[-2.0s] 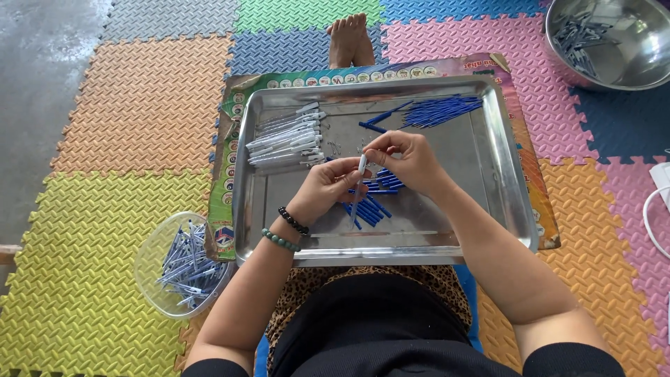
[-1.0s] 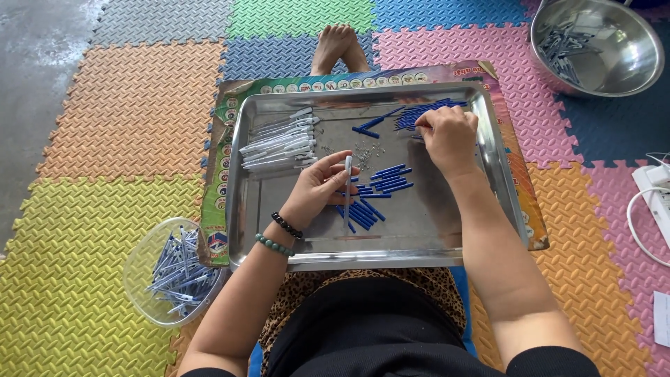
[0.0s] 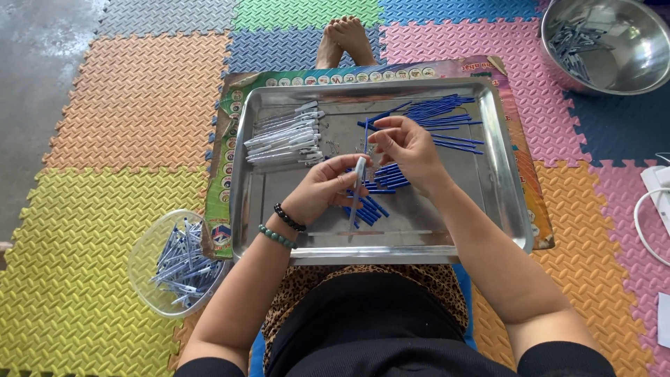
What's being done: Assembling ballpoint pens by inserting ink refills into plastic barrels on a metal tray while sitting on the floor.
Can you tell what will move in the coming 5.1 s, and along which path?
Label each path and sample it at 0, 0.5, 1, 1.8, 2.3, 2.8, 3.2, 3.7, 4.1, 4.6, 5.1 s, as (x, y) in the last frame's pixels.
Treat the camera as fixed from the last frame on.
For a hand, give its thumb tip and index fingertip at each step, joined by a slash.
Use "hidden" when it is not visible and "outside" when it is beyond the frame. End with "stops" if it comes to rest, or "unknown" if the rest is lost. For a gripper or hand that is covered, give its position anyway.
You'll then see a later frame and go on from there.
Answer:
clear pen barrel with white top: (357, 190) (359, 192) (359, 194) (353, 187) (351, 186) (349, 180) (348, 177) (343, 171) (348, 174) (352, 186) (355, 190)
thin blue ink refill: (365, 139) (385, 133) (381, 135) hidden hidden hidden hidden hidden hidden hidden hidden
short blue pen plunger: (370, 127) (370, 127) (370, 127) (368, 128) (364, 138) (364, 141) (363, 144) (367, 137) (371, 133) (371, 147) (368, 158)
left hand: (353, 174)/(364, 158) (358, 178)/(366, 161) (359, 180)/(367, 163) (349, 166)/(354, 142) (347, 165)/(351, 144) (344, 161)/(349, 138) (341, 159)/(345, 135) (335, 154)/(339, 130) (340, 157)/(344, 134) (354, 171)/(359, 151) (357, 178)/(362, 159)
right hand: (377, 135)/(376, 125) (401, 115)/(400, 105) (384, 129)/(392, 104) (379, 129)/(378, 126) (376, 135)/(376, 132) (374, 140)/(374, 137) (372, 134)/(374, 134) (373, 135)/(374, 134) (380, 129)/(384, 129) (379, 139)/(377, 132) (367, 149)/(371, 143)

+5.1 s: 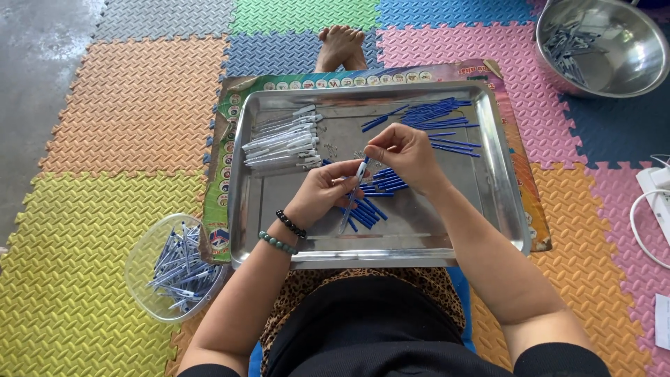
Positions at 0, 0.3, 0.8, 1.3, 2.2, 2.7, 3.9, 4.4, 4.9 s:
clear pen barrel with white top: hidden hidden hidden hidden hidden (292, 163) (354, 159) (348, 160) (361, 173)
small metal spring: hidden hidden hidden hidden hidden hidden (366, 153) (360, 165) (380, 138)
left hand: (356, 179)/(361, 161) (353, 176)/(359, 161) (353, 176)/(357, 160) (346, 170)/(349, 149) (188, 166)/(187, 151) (286, 162)/(290, 152) (360, 161)/(355, 152) (354, 163)/(347, 154) (366, 181)/(362, 157)
right hand: (365, 150)/(369, 145) (367, 153)/(365, 150) (362, 156)/(365, 158) (365, 154)/(363, 149) (374, 164)/(370, 159) (369, 163)/(369, 159) (366, 149)/(366, 147) (361, 164)/(366, 162) (382, 136)/(385, 133)

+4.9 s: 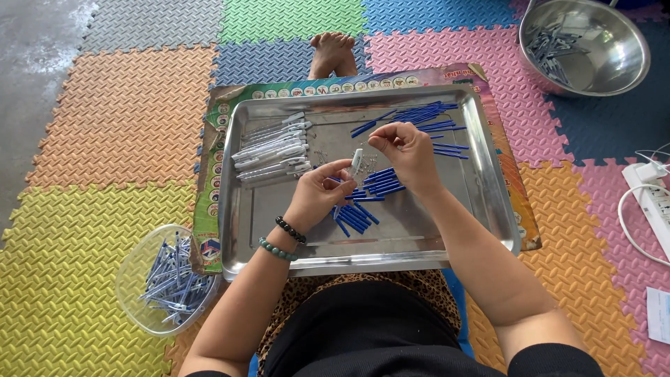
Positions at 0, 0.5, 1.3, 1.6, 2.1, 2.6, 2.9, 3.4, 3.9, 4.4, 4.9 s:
thin blue ink refill: hidden hidden (415, 144) (410, 128) (379, 145) hidden hidden hidden hidden hidden hidden
short blue pen plunger: hidden hidden hidden hidden hidden hidden (391, 161) (375, 150) stops
left hand: (355, 186)/(350, 162) (353, 189)/(352, 164) (347, 177)/(347, 156) (344, 175)/(345, 157) (345, 181)/(347, 164) (347, 181)/(351, 167) (338, 171)/(340, 150) (338, 174)/(322, 131) (348, 184)/(348, 151) (349, 187)/(354, 158) (348, 181)/(354, 161)
right hand: (369, 141)/(371, 138) (370, 149)/(369, 146) (420, 141)/(418, 138) (411, 128)/(409, 127) (384, 139)/(381, 138) (361, 156)/(350, 148) (386, 163)/(386, 161) (383, 155)/(379, 147) (380, 138)/(379, 130) stops

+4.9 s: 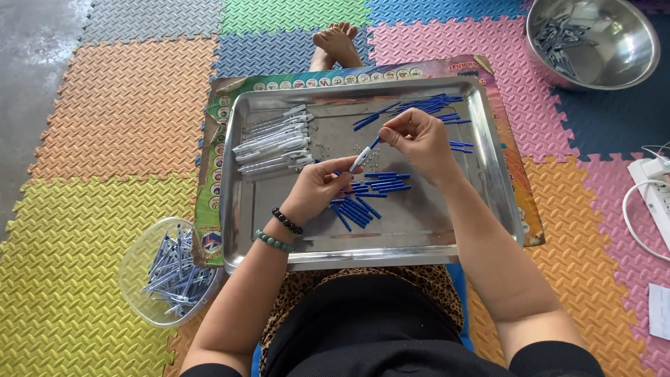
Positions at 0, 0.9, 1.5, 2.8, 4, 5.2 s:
clear pen barrel with white top: hidden hidden hidden (284, 160) (358, 185) (347, 183)
left hand: (349, 177)/(356, 157) (347, 176)/(355, 161) (259, 158)/(258, 132) (279, 167)/(285, 150) (365, 188)/(361, 161) (353, 178)/(349, 159)
right hand: (382, 132)/(385, 126) (370, 147)/(366, 146) (372, 148)/(374, 147) (379, 144)/(372, 137) (369, 148)/(370, 141) (411, 126)/(407, 124)

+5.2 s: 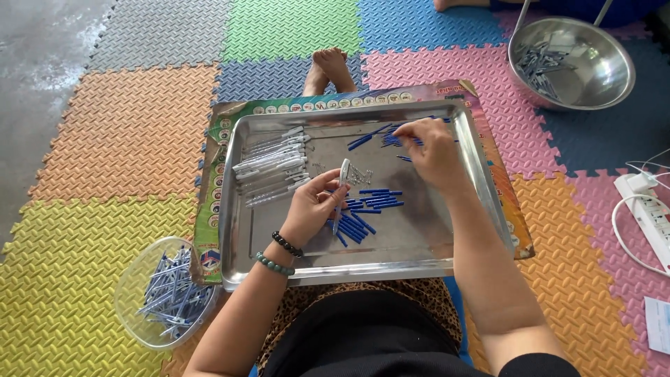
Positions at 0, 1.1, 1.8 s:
right hand: (401, 138)/(397, 136) (362, 172)/(345, 153) (369, 169)/(367, 163)

